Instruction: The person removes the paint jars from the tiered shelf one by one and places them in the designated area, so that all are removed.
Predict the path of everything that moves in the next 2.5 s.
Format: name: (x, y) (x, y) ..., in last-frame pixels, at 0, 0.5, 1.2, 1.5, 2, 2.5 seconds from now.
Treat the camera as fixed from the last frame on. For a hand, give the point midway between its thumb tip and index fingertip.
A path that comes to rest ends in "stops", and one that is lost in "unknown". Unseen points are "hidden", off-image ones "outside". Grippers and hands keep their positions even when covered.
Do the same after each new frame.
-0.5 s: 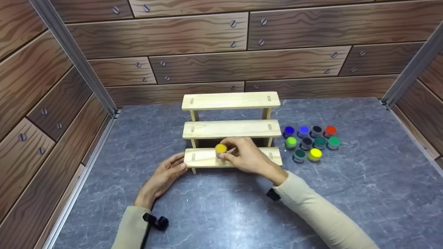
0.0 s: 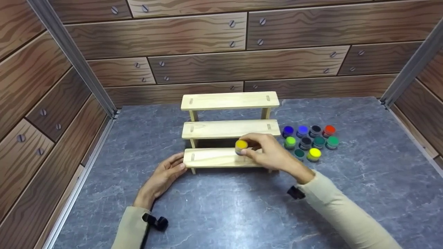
paint jar with dark yellow lid: (241, 147) (265, 143) (306, 140) (319, 141) (330, 146) (329, 154)
right hand: (244, 151) (268, 147) (306, 142) (320, 143) (331, 148) (330, 154)

